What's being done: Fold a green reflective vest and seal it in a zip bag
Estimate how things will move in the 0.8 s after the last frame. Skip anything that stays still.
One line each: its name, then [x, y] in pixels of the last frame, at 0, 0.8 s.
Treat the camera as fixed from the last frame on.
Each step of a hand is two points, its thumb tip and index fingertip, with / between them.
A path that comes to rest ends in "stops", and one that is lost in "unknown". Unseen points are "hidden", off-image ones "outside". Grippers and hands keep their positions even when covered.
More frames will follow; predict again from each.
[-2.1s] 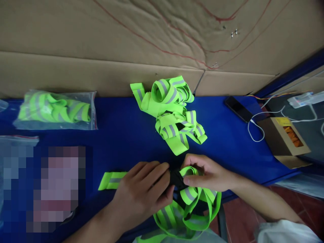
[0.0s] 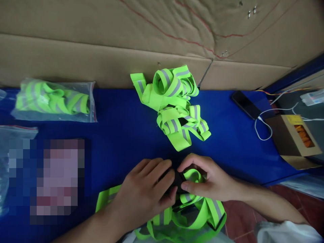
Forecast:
green reflective strap vest with black buckle: [185, 202] [180, 192]
left hand: [169, 182]/[173, 177] [169, 179]/[170, 158]
right hand: [182, 188]/[179, 173] [197, 157]/[191, 146]

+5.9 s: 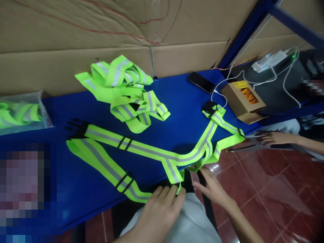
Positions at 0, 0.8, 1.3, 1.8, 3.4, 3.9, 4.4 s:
green reflective strap vest with black buckle: [170, 162] [176, 164] [175, 166] [167, 157] [159, 152] [163, 147] [152, 147]
right hand: [194, 182]/[193, 170] [216, 159]/[210, 162] [217, 164]/[202, 171] [178, 193]/[177, 175] [239, 119]/[239, 118] outside [297, 141]/[301, 132]

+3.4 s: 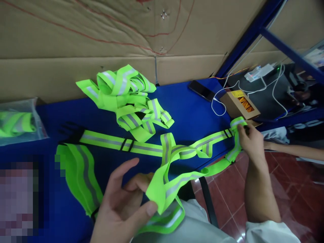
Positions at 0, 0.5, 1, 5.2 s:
green reflective strap vest with black buckle: [166, 161] [165, 154] [160, 157] [172, 189]
right hand: [238, 126]/[238, 125] outside/[317, 146] [291, 147]/[293, 139] [209, 77]/[201, 84]

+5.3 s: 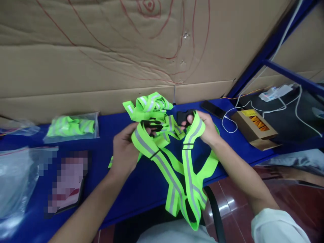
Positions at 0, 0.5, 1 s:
green reflective strap vest with black buckle: [176, 179] [168, 173] [167, 175]
left hand: [150, 129]/[148, 125] [156, 139]/[149, 139] [157, 140]/[151, 143]
right hand: [187, 118]/[187, 121] [173, 135]/[170, 137] [171, 140]/[169, 142]

